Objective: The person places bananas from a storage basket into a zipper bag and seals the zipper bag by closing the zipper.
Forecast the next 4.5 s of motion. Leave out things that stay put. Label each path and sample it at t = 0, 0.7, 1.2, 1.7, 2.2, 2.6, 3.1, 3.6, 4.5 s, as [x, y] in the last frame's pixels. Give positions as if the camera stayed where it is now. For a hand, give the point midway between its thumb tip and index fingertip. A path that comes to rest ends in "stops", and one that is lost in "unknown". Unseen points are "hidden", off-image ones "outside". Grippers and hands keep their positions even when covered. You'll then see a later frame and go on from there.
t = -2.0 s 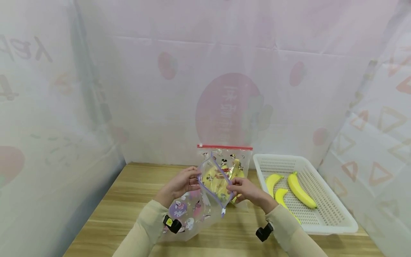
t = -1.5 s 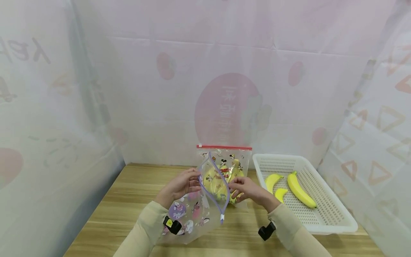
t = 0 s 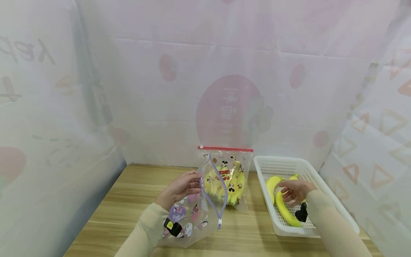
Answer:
yellow banana: [284, 211] [284, 211] [283, 208] [282, 201] [279, 192] [277, 186] [266, 185] [257, 187] [245, 182]
right hand: [274, 189] [275, 199] [273, 198] [272, 190] [267, 179] [265, 174] [257, 172] [248, 173] [239, 168]

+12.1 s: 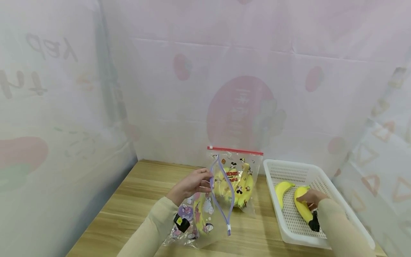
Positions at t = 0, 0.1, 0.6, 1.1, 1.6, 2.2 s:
yellow banana: [301, 206] [300, 205] [299, 203] [296, 193] [290, 187] [278, 184]
right hand: [294, 200] [294, 200] [291, 198] [287, 186] [282, 180] [269, 176]

